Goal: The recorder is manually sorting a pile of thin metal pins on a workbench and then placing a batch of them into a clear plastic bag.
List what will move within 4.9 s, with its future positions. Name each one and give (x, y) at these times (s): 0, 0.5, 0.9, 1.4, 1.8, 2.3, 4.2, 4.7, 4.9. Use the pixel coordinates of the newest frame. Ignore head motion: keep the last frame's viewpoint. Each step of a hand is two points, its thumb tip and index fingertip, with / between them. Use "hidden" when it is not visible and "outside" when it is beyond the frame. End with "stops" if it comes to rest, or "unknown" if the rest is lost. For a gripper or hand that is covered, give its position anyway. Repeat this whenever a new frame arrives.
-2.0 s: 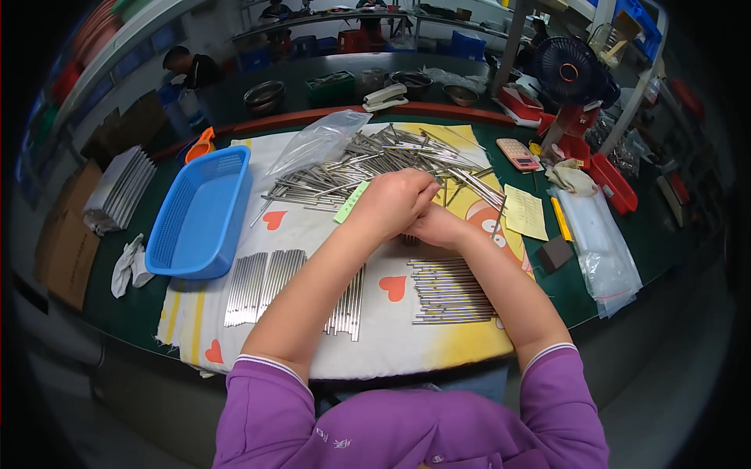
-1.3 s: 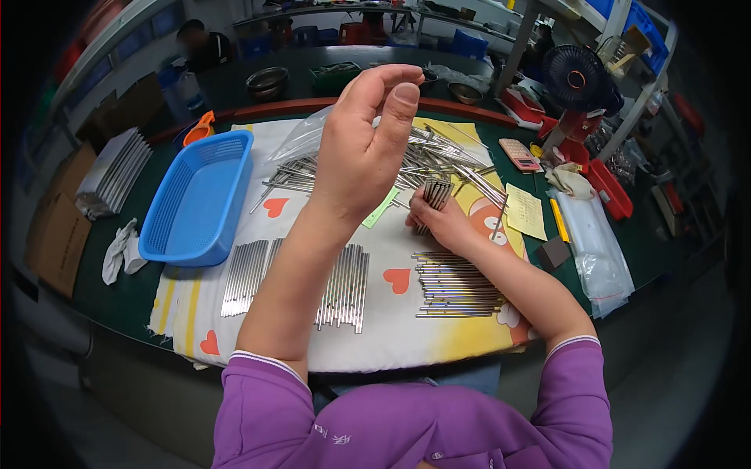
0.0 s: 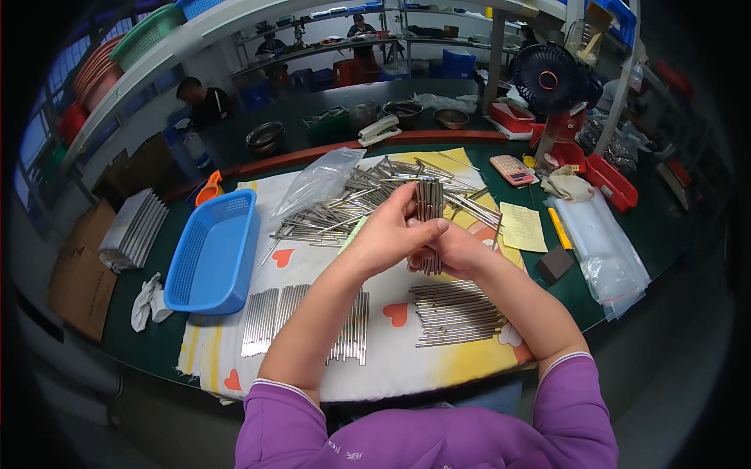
bundle of metal pins: (431, 223) (410, 237) (405, 236) (426, 205) (380, 261) (414, 246) (404, 246) (408, 241) (408, 240)
bundle of metal pins: (458, 313) (458, 313) (458, 313) (458, 313) (458, 313) (458, 313) (444, 306) (440, 314) (438, 317)
clear plastic zip bag: (317, 182) (346, 169) (337, 165) (347, 237) (351, 218) (407, 227) (438, 270) (434, 251) (435, 248)
left hand: (443, 224)/(435, 192) (343, 187)/(326, 164) (294, 183)/(296, 170) (329, 274)/(311, 223) (311, 235)/(304, 212) (380, 264)/(395, 221) (384, 255)/(381, 219) (367, 238)/(365, 205) (365, 238)/(365, 207)
right hand: (413, 216)/(406, 231) (392, 244)/(393, 250) (387, 243)/(389, 250) (409, 207)/(408, 214) (373, 283)/(376, 281) (392, 228)/(391, 238) (455, 322)/(438, 278) (450, 320)/(439, 301) (448, 321)/(441, 305)

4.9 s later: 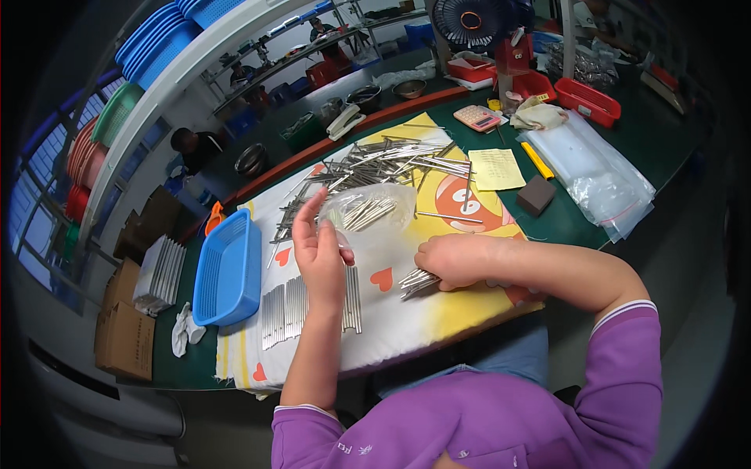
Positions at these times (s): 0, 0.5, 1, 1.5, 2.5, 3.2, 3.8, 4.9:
bundle of metal pins: (429, 279) (440, 269) (458, 230) (476, 215) (395, 233) hidden hidden hidden
clear plastic zip bag: (370, 212) (376, 225) (379, 226) (388, 233) (403, 230) (400, 224) (405, 124) (493, 121)
left hand: (327, 222)/(322, 196) (335, 236)/(330, 207) (342, 238)/(339, 212) (354, 243)/(349, 215) (415, 288)/(421, 240) (378, 243)/(380, 197) (343, 80)/(331, 65) (325, 333)/(303, 305)
right hand: (442, 281)/(433, 267) (439, 274)/(429, 257) (437, 243)/(440, 238) (446, 234)/(448, 227) (398, 258)/(385, 248) (425, 255)/(398, 237) (415, 61)/(414, 56) (365, 286)/(338, 266)

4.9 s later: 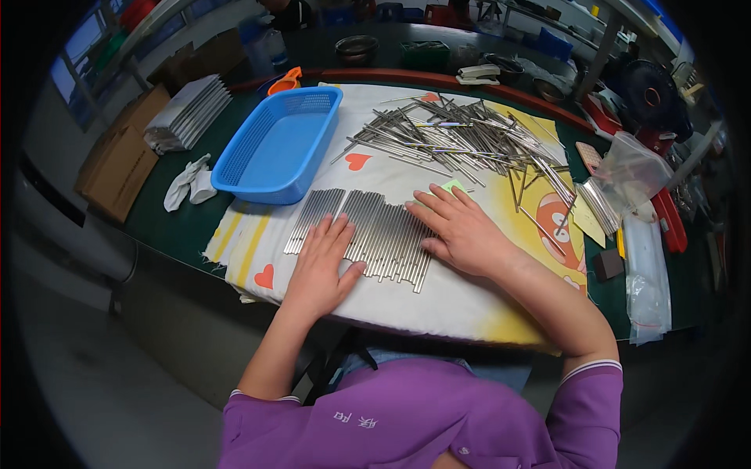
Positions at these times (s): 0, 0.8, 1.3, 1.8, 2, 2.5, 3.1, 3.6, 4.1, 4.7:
large bundle of metal pins: (366, 234) (366, 229) (381, 230) (395, 243) (399, 240) (404, 248) (409, 236) (399, 235) (361, 237) (361, 228)
left hand: (355, 267)/(349, 226) (370, 283)/(368, 245) (397, 291)/(391, 237) (347, 281)/(334, 235) (382, 299)/(374, 248) (345, 281)/(344, 249) (400, 298)/(410, 267) (459, 320)/(472, 276) (298, 238)/(280, 218) (315, 230)/(307, 212)
right hand: (430, 243)/(416, 208) (419, 314)/(393, 265) (507, 334)/(510, 290) (529, 320)/(532, 292) (530, 319)/(531, 293) (529, 320)/(529, 295) (525, 318)/(526, 291) (524, 312)/(526, 291) (498, 288)/(481, 267) (401, 234)/(367, 224)

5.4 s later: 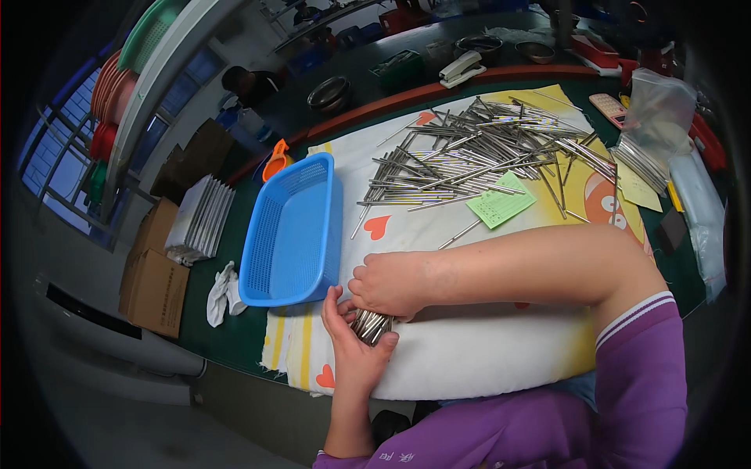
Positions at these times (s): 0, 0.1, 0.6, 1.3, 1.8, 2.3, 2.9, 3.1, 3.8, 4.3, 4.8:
large bundle of metal pins: (372, 321) (369, 319) (354, 310) (401, 219) (540, 238) (545, 274) (547, 267) (546, 268) (543, 271) (547, 274) (552, 275)
left hand: (402, 330)/(329, 289) (405, 333)/(331, 286) (380, 315)/(333, 279) (332, 299)/(305, 267) (561, 263)/(561, 216) (575, 307)/(579, 271) (572, 303)/(578, 243) (568, 301)/(576, 240) (567, 312)/(578, 264) (567, 302)/(568, 283) (569, 308)/(573, 282)
right hand: (392, 310)/(372, 296) (400, 310)/(374, 295) (382, 302)/(375, 296) (413, 252)/(409, 228) (526, 279)/(516, 259) (526, 308)/(518, 270) (520, 320)/(510, 271) (523, 318)/(515, 271) (521, 310)/(517, 273) (557, 313)/(545, 278) (588, 262)/(581, 252)

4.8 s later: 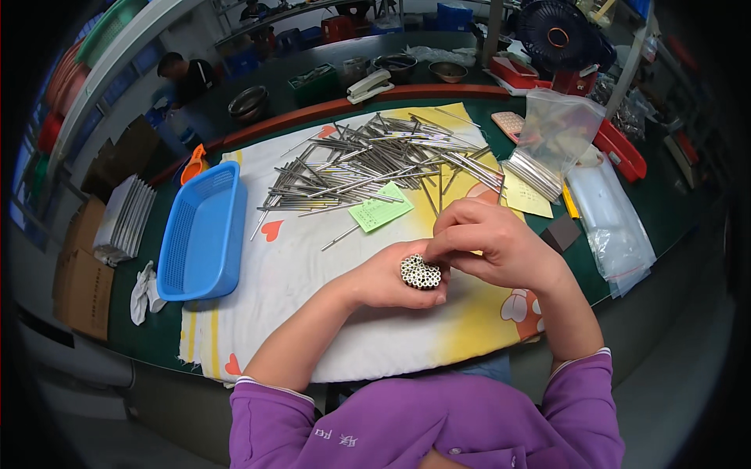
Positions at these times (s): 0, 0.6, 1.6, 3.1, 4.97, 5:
large bundle of metal pins: (420, 272) (422, 270) (420, 272) (421, 263) (413, 260) (415, 253)
left hand: (438, 301)/(443, 279) (442, 296)/(448, 263) (440, 298)/(446, 278) (439, 290)/(443, 272) (428, 295)/(433, 272) (427, 295)/(433, 271)
right hand: (450, 260)/(439, 252) (446, 269)/(426, 258) (438, 262)/(433, 253) (437, 194)/(438, 188) (406, 286)/(400, 266) (405, 285)/(399, 262)

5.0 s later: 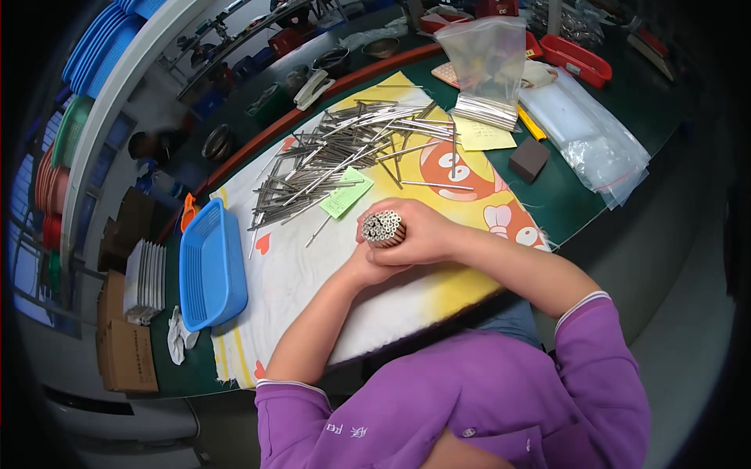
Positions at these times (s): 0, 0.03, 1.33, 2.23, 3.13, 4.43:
large bundle of metal pins: (384, 230) (382, 223) (404, 214) (395, 216) (379, 239) (496, 347)
left hand: (413, 259)/(410, 236) (411, 259)/(411, 235) (406, 233)/(391, 189) (427, 221)/(414, 206) (409, 236)/(398, 228) (512, 356)/(513, 348)
right hand: (376, 256)/(369, 239) (374, 254)/(365, 236) (393, 255)/(390, 240) (388, 258)/(371, 231) (385, 271)/(368, 249) (493, 357)/(491, 342)

